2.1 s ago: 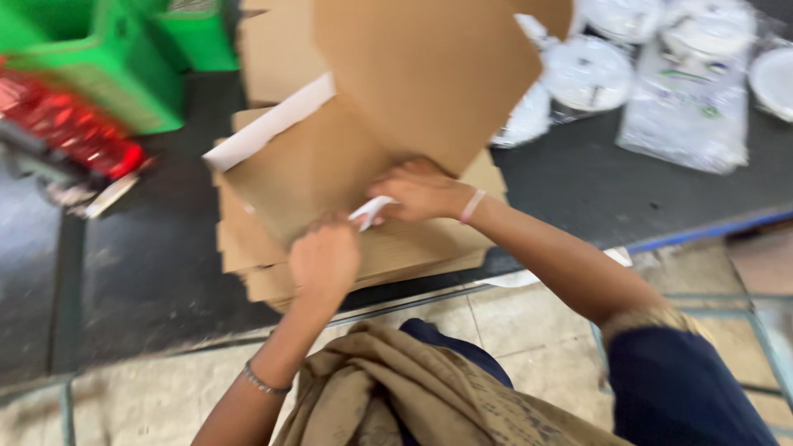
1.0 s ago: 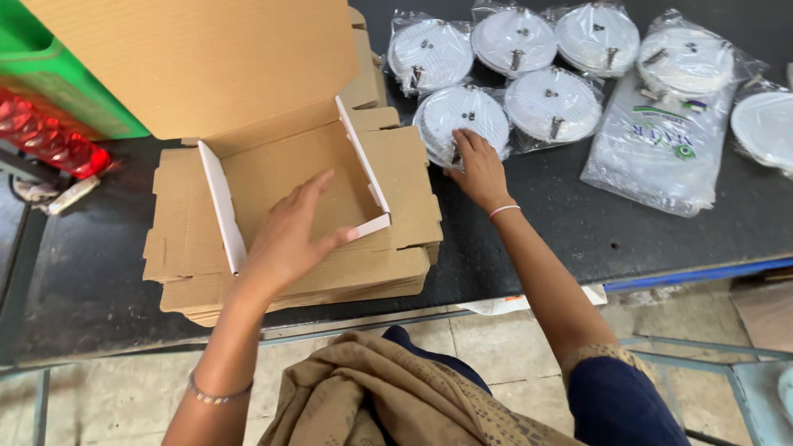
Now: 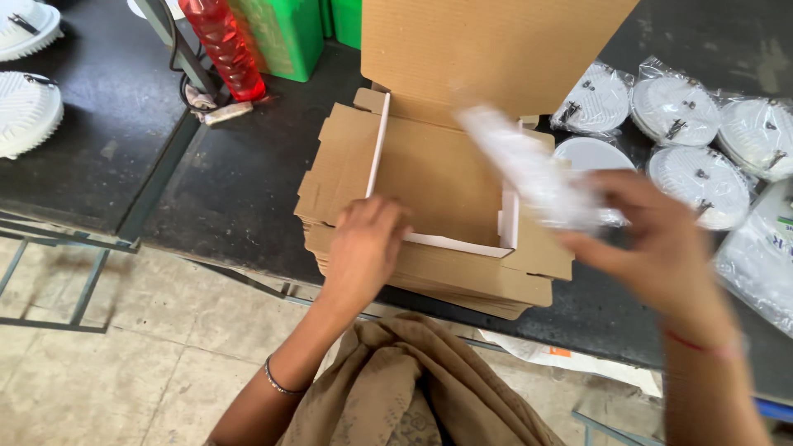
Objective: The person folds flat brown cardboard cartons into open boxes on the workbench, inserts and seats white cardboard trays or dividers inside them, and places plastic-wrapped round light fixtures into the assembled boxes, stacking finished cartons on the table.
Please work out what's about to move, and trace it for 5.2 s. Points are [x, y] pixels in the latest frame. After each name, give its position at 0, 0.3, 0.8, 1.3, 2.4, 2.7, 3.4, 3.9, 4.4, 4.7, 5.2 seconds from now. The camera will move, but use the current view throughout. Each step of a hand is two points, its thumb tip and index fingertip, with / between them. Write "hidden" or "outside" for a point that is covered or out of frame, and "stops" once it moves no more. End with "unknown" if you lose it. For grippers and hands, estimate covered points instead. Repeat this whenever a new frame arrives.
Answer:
white cardboard box with brown interior: [446, 167] [446, 150] [461, 153] [458, 150] [449, 172] [472, 146] [478, 83] [480, 76] [483, 79] [487, 79] [482, 87]
plastic-wrapped round light fixture: [530, 167] [446, 169] [447, 179] [447, 179] hidden hidden hidden hidden hidden hidden hidden
left hand: [405, 230]/[404, 213] [337, 193]/[329, 178] [397, 8]/outside [411, 42]/outside [386, 237]/[386, 180] [388, 143]/[356, 68] outside outside outside outside outside
right hand: [571, 244]/[585, 190] [441, 227]/[438, 196] [585, 53]/[613, 25] [555, 81]/[570, 56] [497, 257]/[516, 190] [567, 175]/[571, 129] [621, 33]/[625, 33] [616, 18]/[616, 14] [610, 41]/[615, 29] [612, 43]/[621, 29] [597, 60]/[608, 40]

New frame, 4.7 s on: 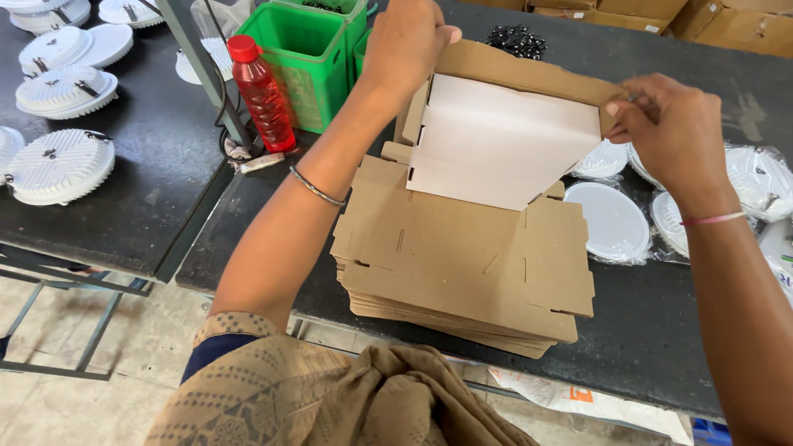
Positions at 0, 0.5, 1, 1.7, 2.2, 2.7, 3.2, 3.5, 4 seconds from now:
white cardboard box with brown interior: [502, 134] [498, 141] [492, 147] [500, 139] [502, 144] [421, 126] [244, 207] [260, 225] [263, 225]
left hand: [456, 33]/[430, 41] [446, 55]/[431, 59] [430, 133]/[440, 93] [427, 136]/[416, 136] [414, 161]/[399, 79] [345, 164]/[305, 101] [188, 248]/[160, 222] [173, 292]/[165, 256] [321, 278]/[291, 238]
right hand: [614, 105]/[620, 94] [603, 119]/[611, 103] [584, 154]/[599, 124] [571, 162]/[600, 118] [588, 168]/[605, 120] [512, 266]/[514, 219] [344, 339]/[331, 326] [355, 363]/[348, 352] [350, 360]/[345, 351]

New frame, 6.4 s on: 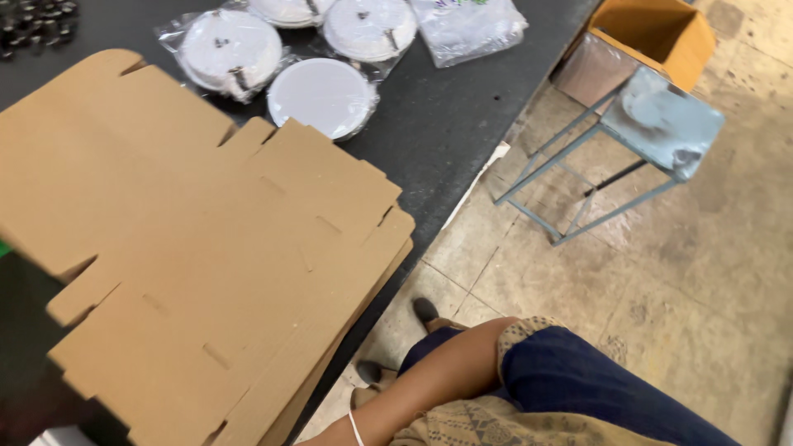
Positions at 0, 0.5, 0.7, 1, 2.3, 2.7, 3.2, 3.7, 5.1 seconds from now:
white cardboard box with brown interior: [56, 437] [235, 225] [307, 140] [381, 52] outside outside outside outside hidden
left hand: [80, 406]/[42, 403] [212, 294]/[178, 281] [335, 239]/[302, 225] [389, 128]/[364, 114] outside outside outside outside [381, 202]/[369, 195]

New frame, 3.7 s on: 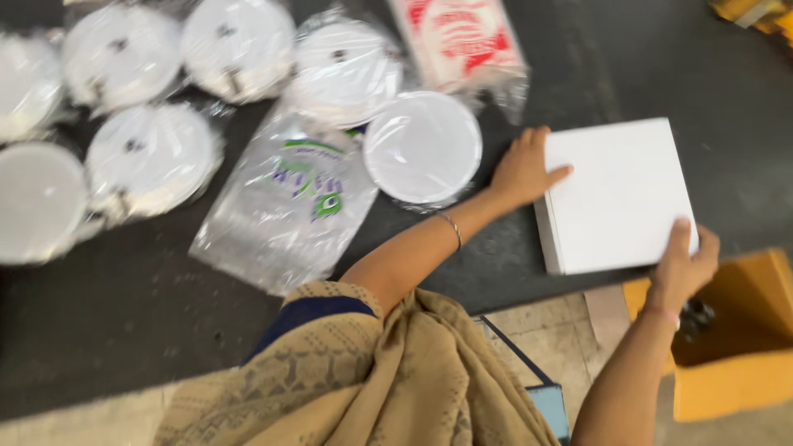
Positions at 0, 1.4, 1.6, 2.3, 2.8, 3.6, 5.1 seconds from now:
left hand: [564, 175]/[542, 131] outside outside outside outside outside outside
right hand: [679, 226]/[682, 227] [336, 173]/[347, 165] [203, 202]/[222, 184] outside outside outside outside

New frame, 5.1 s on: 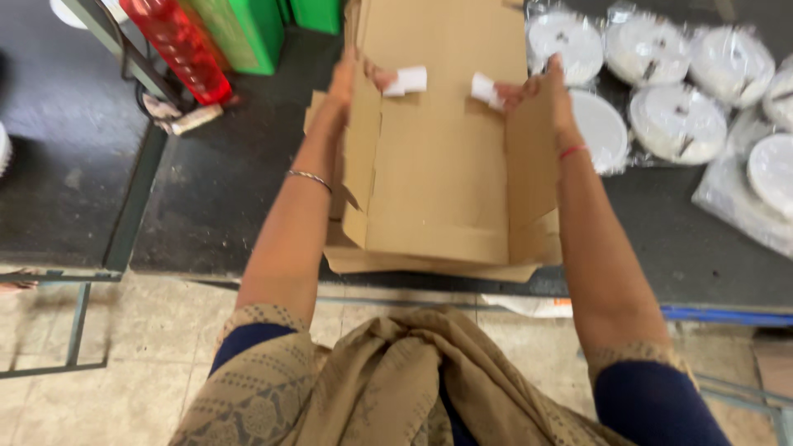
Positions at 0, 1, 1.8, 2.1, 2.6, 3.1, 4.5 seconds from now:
brown die-cut cardboard carton: [440, 130] [442, 148] [438, 149] [442, 152] [452, 138] [458, 134] [456, 149]
left hand: [364, 27]/[381, 54] [424, 254]/[417, 224] [392, 234]/[383, 200] [367, 215]/[355, 195] [305, 112]/[325, 107] [375, 51]/[402, 60] [359, 63]/[385, 87]
right hand: [554, 43]/[521, 79] [466, 267]/[480, 237] [450, 276]/[457, 243] [450, 259]/[437, 231] [485, 233]/[492, 223] [479, 254]/[479, 235] [513, 176]/[514, 142]

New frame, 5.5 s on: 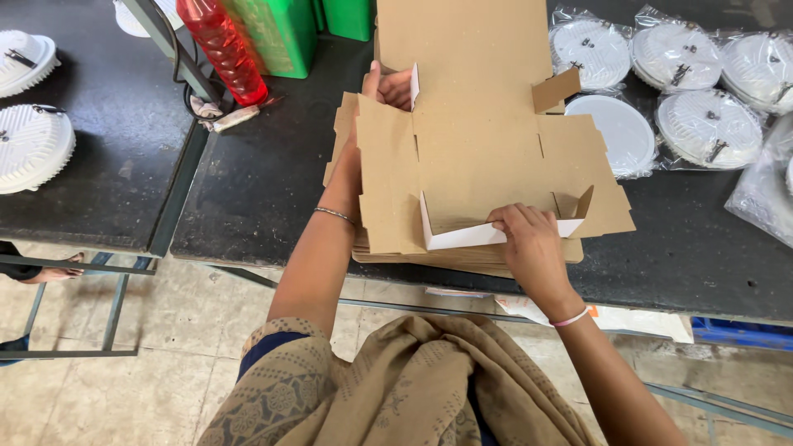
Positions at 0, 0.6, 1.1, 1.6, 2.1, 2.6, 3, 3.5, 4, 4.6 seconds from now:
left hand: [376, 65]/[419, 71] [371, 51]/[404, 68] [399, 62]/[406, 86] [396, 56]/[412, 82] [374, 50]/[413, 66] [378, 62]/[414, 68] [378, 61]/[404, 75] [387, 67]/[408, 90] [377, 71]/[407, 94] [397, 86]/[400, 83]
right hand: [502, 224]/[494, 220] [477, 236]/[478, 227] [478, 219]/[472, 207] [468, 135]/[453, 119] [499, 248]/[484, 236] [488, 225]/[476, 218] [480, 228]/[474, 220] [461, 153]/[456, 126] [460, 168]/[459, 129] [458, 165]/[487, 117]

